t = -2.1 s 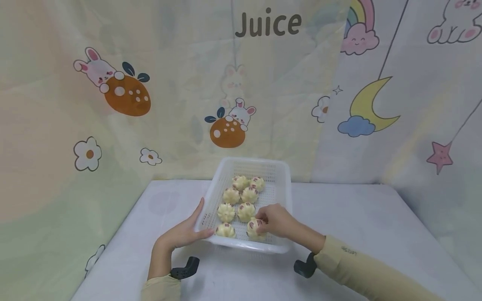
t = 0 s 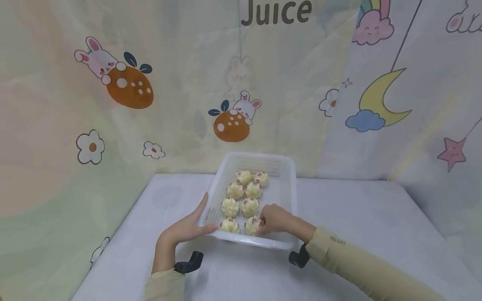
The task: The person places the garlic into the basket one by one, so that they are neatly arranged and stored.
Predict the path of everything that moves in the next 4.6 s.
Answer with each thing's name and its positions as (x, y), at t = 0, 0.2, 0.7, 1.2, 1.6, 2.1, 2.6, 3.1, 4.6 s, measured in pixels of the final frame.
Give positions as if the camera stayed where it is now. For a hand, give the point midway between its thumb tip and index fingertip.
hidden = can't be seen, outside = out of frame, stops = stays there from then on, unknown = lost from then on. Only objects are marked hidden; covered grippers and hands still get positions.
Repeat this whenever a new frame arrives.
right hand: (262, 236) (260, 236) (260, 235) (258, 235) (257, 235) (267, 195) (263, 176) (262, 178) (263, 181)

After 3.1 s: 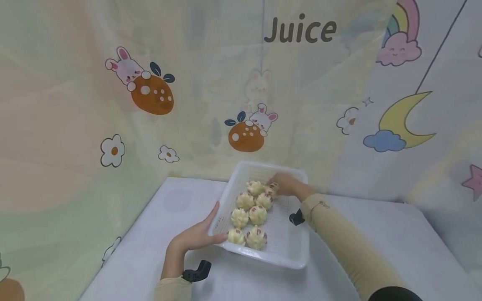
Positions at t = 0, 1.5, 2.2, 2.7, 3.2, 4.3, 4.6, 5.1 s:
right hand: (274, 190) (275, 192) (267, 187) (257, 184) (255, 187) (254, 190) (255, 190) (254, 195)

